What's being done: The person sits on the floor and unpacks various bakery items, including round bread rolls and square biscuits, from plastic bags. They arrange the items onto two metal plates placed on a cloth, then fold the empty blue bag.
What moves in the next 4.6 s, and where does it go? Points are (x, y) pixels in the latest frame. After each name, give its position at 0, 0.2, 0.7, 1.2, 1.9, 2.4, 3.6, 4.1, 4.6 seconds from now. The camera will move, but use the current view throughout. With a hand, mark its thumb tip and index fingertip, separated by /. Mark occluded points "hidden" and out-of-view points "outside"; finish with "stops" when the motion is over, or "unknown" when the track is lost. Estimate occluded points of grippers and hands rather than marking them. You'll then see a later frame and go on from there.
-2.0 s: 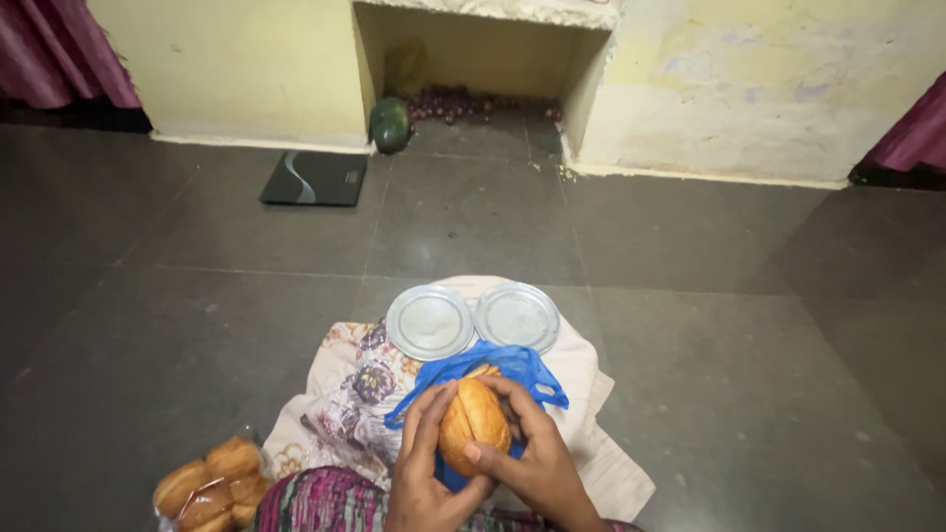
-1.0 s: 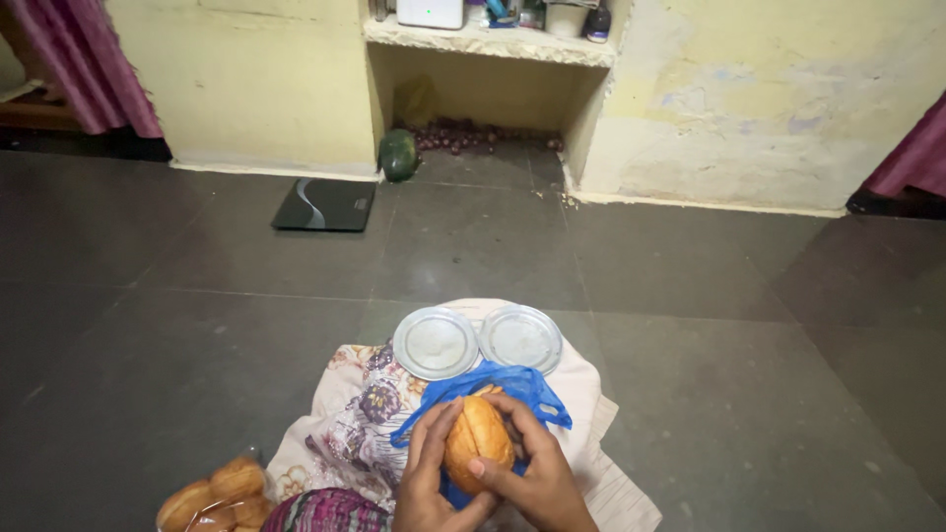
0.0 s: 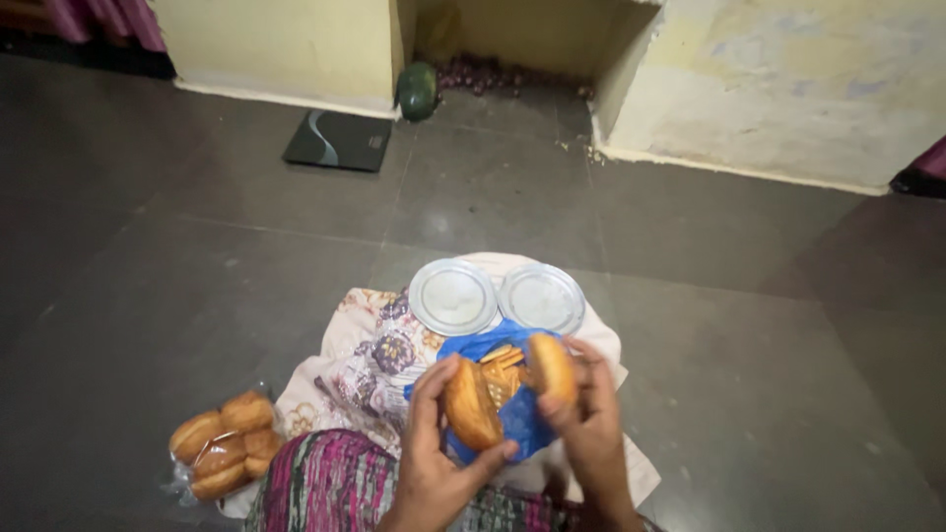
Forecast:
darker brown bread roll: (470, 403) (440, 383) (397, 303) (428, 282) (429, 295) (378, 268) (481, 356) (487, 364) (460, 358)
lighter golden bread roll: (553, 375) (620, 353) (654, 340) (650, 326) (662, 314) (593, 282) (541, 274) stops
left hand: (510, 446)/(452, 364) (455, 416)/(408, 350) (389, 310)/(365, 271) (411, 306)/(417, 274) (428, 314)/(401, 272) (316, 281)/(356, 262) (448, 391)/(469, 318) (462, 411)/(473, 331) (432, 408)/(442, 317)
right hand: (546, 397)/(562, 345) (658, 358)/(629, 331) (691, 352)/(659, 324) (649, 339)/(668, 317) (700, 326)/(666, 297) (570, 309)/(611, 276) (491, 405)/(513, 357) (495, 400)/(515, 366) (509, 425)/(539, 407)

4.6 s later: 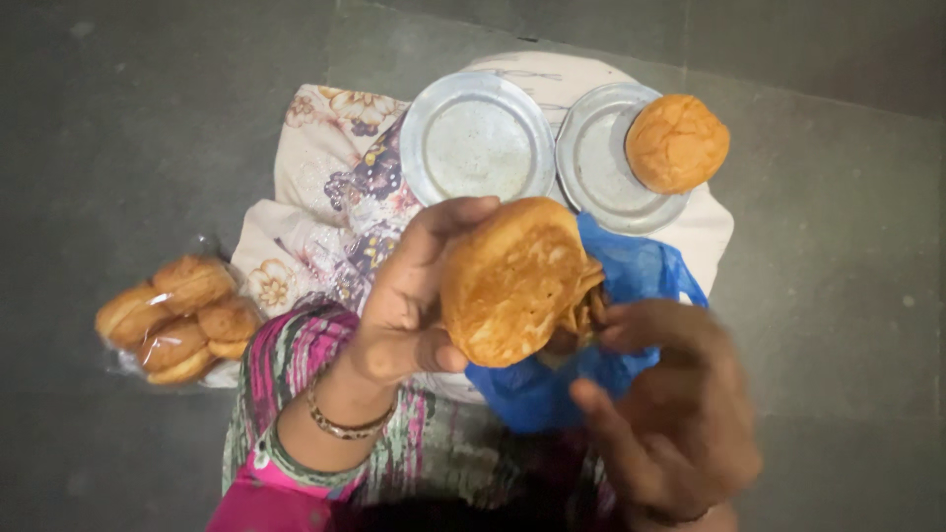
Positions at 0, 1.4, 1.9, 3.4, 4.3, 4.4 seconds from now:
darker brown bread roll: (513, 281) (287, 394) (302, 399) (21, 439) (208, 379) (218, 379)
left hand: (463, 361)/(489, 201) (332, 443)/(237, 354) (343, 448)/(259, 363) (43, 505)/(27, 392) (192, 435)/(192, 315) (206, 435)/(205, 314)
right hand: (570, 380)/(628, 378) (367, 427)/(340, 377) (357, 365)/(356, 355) (353, 257)/(353, 259) (306, 334)/(278, 312) (324, 361)/(265, 337)

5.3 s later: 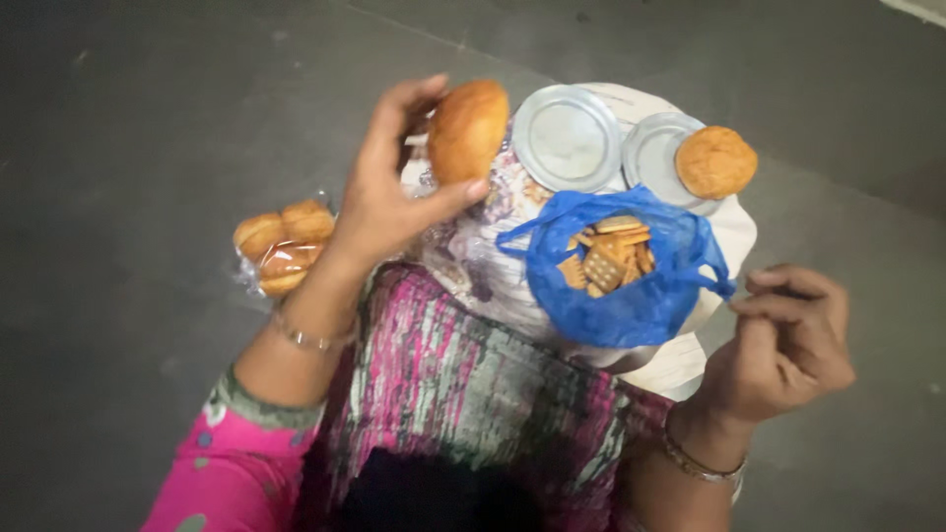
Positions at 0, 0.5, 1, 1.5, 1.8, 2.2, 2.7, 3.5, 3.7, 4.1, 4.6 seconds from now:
darker brown bread roll: (469, 133) (540, 106) (540, 108) (534, 109) (535, 112) (534, 114) (550, 120) stops
lighter golden bread roll: (715, 163) (715, 163) (715, 163) (692, 162) stops
blue plastic bag: (618, 266) (618, 266) (618, 266) (618, 266) (618, 266) (618, 266) (618, 266) (577, 296) (574, 296) (579, 301) (570, 307)
square biscuit: hidden hidden hidden hidden hidden hidden hidden (576, 275) (593, 280) (612, 280) (603, 302)
square biscuit: hidden hidden hidden hidden hidden hidden hidden hidden hidden (622, 265) (598, 277)
left hand: (481, 191)/(437, 83) (536, 147)/(557, 47) (521, 178)/(514, 64) (519, 153)/(508, 66) (518, 151)/(508, 69) (517, 154)/(507, 71) (529, 249)/(534, 211) (535, 325)/(547, 251) (533, 326)/(546, 252) (541, 315)/(551, 246) (526, 317)/(527, 242)
right hand: (750, 301)/(744, 291) (792, 277)/(790, 267) (727, 216)/(760, 188) (691, 184)/(741, 174) (672, 198)/(728, 167) (680, 198)/(738, 169) (638, 273)/(666, 239) (563, 296)/(593, 277) (581, 295)/(613, 284) (620, 293)/(639, 284) (598, 311)/(621, 299)

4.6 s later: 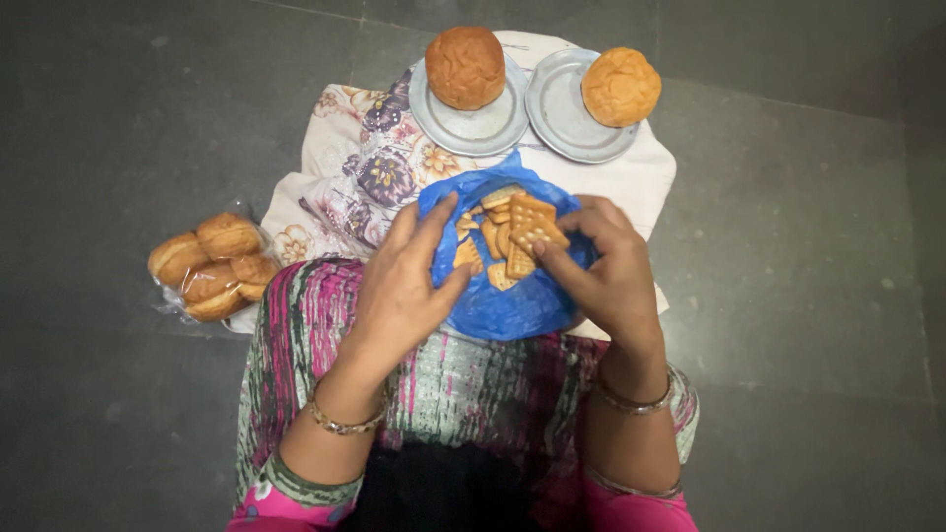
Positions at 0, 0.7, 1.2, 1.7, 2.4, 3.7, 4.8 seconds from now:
square biscuit: (541, 236) (558, 231) (549, 221) (639, 138) (574, 29) (520, 96) (511, 84)
square biscuit: (531, 213) (528, 219) (526, 213) (614, 137) (529, 49) stops
square biscuit: hidden hidden hidden (513, 265) (513, 265) (513, 265) (548, 171)
left hand: (469, 270)/(451, 195) (523, 242)/(520, 185) (512, 231)/(511, 193) (324, 167)/(310, 149) (310, 186)/(304, 172) (311, 189)/(307, 176) (316, 189)/(311, 176)
right hand: (537, 246)/(557, 229) (562, 239)/(560, 232) (553, 231)/(555, 216) (644, 146)/(644, 146) (582, 27)/(589, 26) (508, 120)/(542, 95) (579, 180)/(584, 161)

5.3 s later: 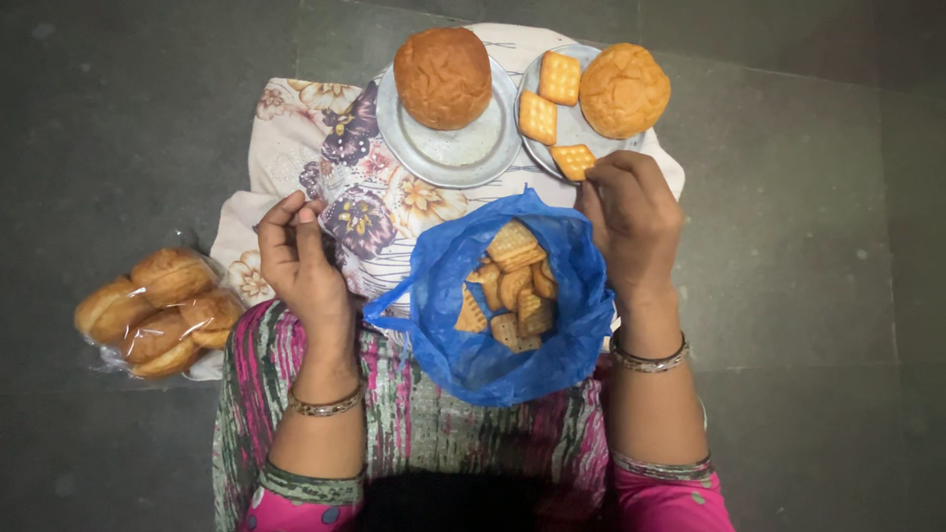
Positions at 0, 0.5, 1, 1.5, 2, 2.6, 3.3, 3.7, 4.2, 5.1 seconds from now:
square biscuit: (573, 161) (557, 172) stops
square biscuit: (513, 242) (513, 242) (585, 209) (621, 152) (611, 161) (595, 153) (594, 172) stops
small round biscuit: hidden hidden hidden (511, 289) (511, 289) (511, 289) (505, 299) (509, 287) (531, 231) (568, 134)
left hand: (306, 212)/(300, 199) (308, 211)/(302, 197) (303, 214)/(297, 200) (305, 214)/(301, 200) (304, 216)/(301, 200) (305, 214)/(299, 199) (298, 243)/(285, 224) (385, 274)/(371, 254) stops
right hand: (584, 181)/(594, 172) (539, 280)/(530, 261) (603, 219)/(615, 207) (629, 167)/(654, 144) (623, 182)/(639, 154) (574, 197)/(591, 174) (501, 326)/(496, 269) (522, 306)/(509, 281) (601, 150)/(606, 137) (640, 149)/(675, 94)

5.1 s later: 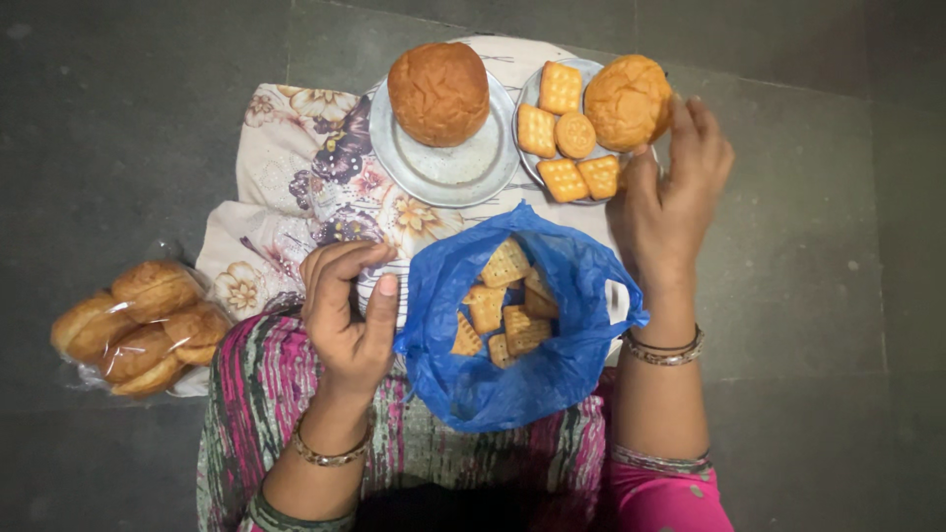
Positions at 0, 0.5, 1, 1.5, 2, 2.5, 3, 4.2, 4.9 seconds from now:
square biscuit: (526, 330) (526, 330) (526, 330) (526, 330) (526, 330) (539, 322) (510, 342) (394, 135) (384, 161)
left hand: (392, 271)/(381, 254) (392, 267)/(380, 249) (392, 271)/(381, 254) (395, 271)/(381, 251) (494, 365)/(494, 297) (494, 374)/(494, 298) (484, 354)/(456, 297) (387, 146)/(369, 108) (456, 279)/(456, 270)
right hand: (647, 151)/(684, 96) (583, 167)/(582, 146) (560, 213)/(581, 186) (619, 189)/(637, 173) (570, 357)/(556, 294) (558, 332)/(553, 307) (539, 337)/(537, 325) (550, 312)/(563, 268) (522, 300)/(526, 286)

